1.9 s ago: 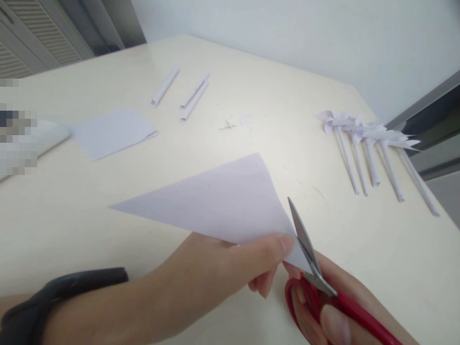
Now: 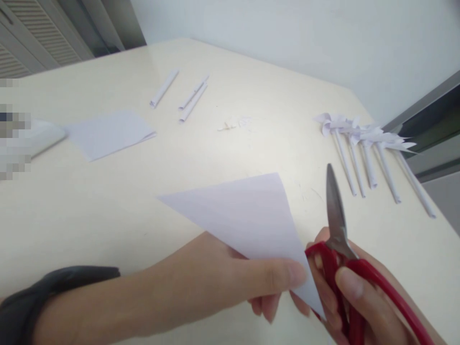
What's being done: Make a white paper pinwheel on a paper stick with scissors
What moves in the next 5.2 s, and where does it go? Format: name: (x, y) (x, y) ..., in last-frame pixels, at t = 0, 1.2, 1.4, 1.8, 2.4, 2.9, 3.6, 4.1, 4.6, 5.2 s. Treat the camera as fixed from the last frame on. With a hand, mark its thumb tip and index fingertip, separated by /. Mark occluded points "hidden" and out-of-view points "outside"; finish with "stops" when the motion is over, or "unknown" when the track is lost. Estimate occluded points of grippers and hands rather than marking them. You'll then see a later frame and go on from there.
white folded paper triangle: (250, 225) (263, 244) (267, 255) (269, 277) (276, 286) (270, 306) (266, 329) (254, 334) outside outside
red-handled scissors: (341, 254) (343, 242) (355, 234) (362, 236) (346, 250) (328, 263) (329, 261) (318, 262) (313, 266) (316, 263)
left hand: (312, 271)/(285, 321) (297, 253)/(291, 220) (300, 266)/(299, 237) (296, 295)/(301, 284) (302, 315)/(288, 314) (307, 269)/(297, 291) (303, 269)/(298, 265) (306, 274)/(297, 280) (300, 276)/(299, 277) (296, 268)/(294, 278)
right hand: (330, 280)/(321, 278) (312, 268)/(333, 263) (324, 251)/(335, 248) (327, 258)/(336, 253) (314, 283)/(337, 270) (300, 293)/(330, 278) (300, 292)/(326, 278) (292, 296)/(317, 276) (292, 299)/(316, 282) (292, 297)/(315, 275)

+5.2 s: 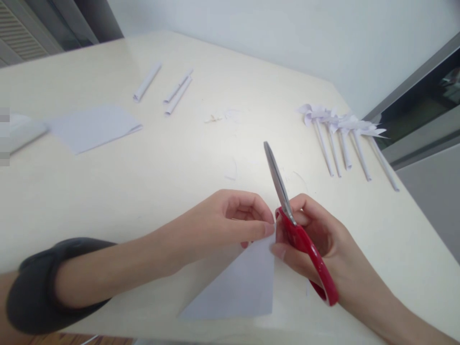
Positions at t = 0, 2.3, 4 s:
white folded paper triangle: (243, 286) (258, 251) (266, 262)
red-handled scissors: (292, 222) (296, 240) (292, 236)
left hand: (276, 227)/(274, 234) (267, 200)/(255, 214) (264, 209)/(255, 222)
right hand: (273, 251)/(290, 231) (284, 261)/(296, 257) (283, 253)/(289, 257)

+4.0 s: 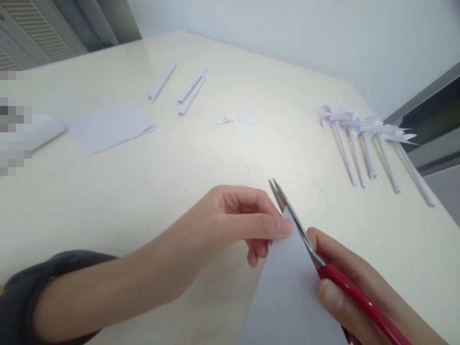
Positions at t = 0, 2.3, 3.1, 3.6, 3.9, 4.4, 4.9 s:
white folded paper triangle: (291, 302) (290, 301) (275, 273) (280, 233) (283, 229) (307, 225) (298, 243)
red-handled scissors: (318, 263) hidden (335, 238) (373, 206) (350, 212) (362, 212) (380, 201)
left hand: (284, 228)/(275, 246) (290, 217)/(275, 238) (301, 242)/(312, 244) (308, 239)/(307, 252) (309, 260)/(313, 264) (307, 239)/(319, 228) (312, 314)/(322, 294)

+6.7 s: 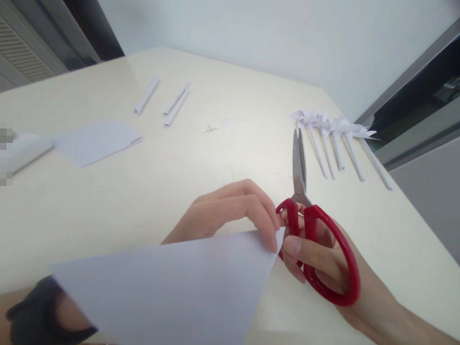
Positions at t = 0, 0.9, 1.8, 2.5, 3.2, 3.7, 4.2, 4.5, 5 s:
white folded paper triangle: (183, 292) (243, 289) (240, 308) (239, 235) (239, 237) (238, 243) (240, 240) (240, 242) (244, 241)
red-handled scissors: (301, 205) (301, 205) (300, 196) (279, 232) (276, 231) (275, 231) (274, 230) (273, 230) (285, 205)
left hand: (284, 242)/(276, 261) (287, 259)/(272, 240) (276, 246)/(265, 260) (247, 193)/(247, 204) (247, 184)/(242, 207) (247, 187)/(241, 207) (245, 188)/(239, 209) (247, 188)/(240, 208) (248, 193)/(239, 204)
right hand: (283, 247)/(285, 230) (280, 247)/(300, 223) (286, 229)/(298, 221) (280, 238)/(278, 255) (268, 235)/(278, 251) unknown

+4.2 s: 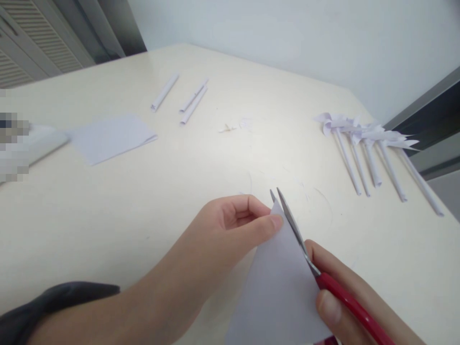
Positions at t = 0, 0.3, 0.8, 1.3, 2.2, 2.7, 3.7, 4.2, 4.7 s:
white folded paper triangle: (279, 293) (277, 294) (278, 287) (279, 269) (285, 256) (292, 280) (295, 276) (312, 286) (282, 270)
red-handled scissors: (317, 274) (316, 273) (331, 238) (343, 234) (352, 227) (362, 225) (353, 237) (365, 235) hidden
left hand: (283, 214)/(272, 239) (283, 213)/(272, 238) (285, 219)/(273, 233) (313, 278)/(319, 268) (321, 279)/(320, 289) (329, 316)/(336, 301) (304, 246)/(306, 247) (303, 243)/(302, 245) (322, 274)/(315, 273)

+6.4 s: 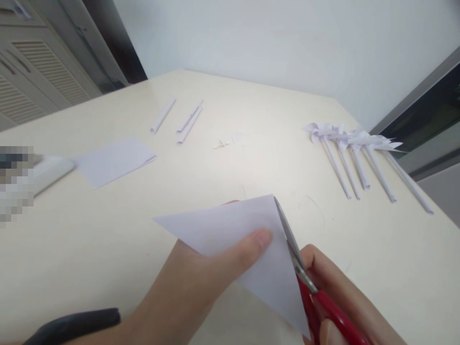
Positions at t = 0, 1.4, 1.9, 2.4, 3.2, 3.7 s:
white folded paper triangle: (246, 247) (244, 259) (243, 258) (246, 262) (276, 285) (278, 280)
red-handled scissors: hidden (314, 282) (312, 283) (322, 258) (294, 223) (304, 229)
left hand: (260, 230)/(250, 208) (268, 238)/(244, 292) (269, 240)/(249, 296) (272, 243)/(266, 266) (297, 301)/(304, 299) (297, 299)/(290, 261)

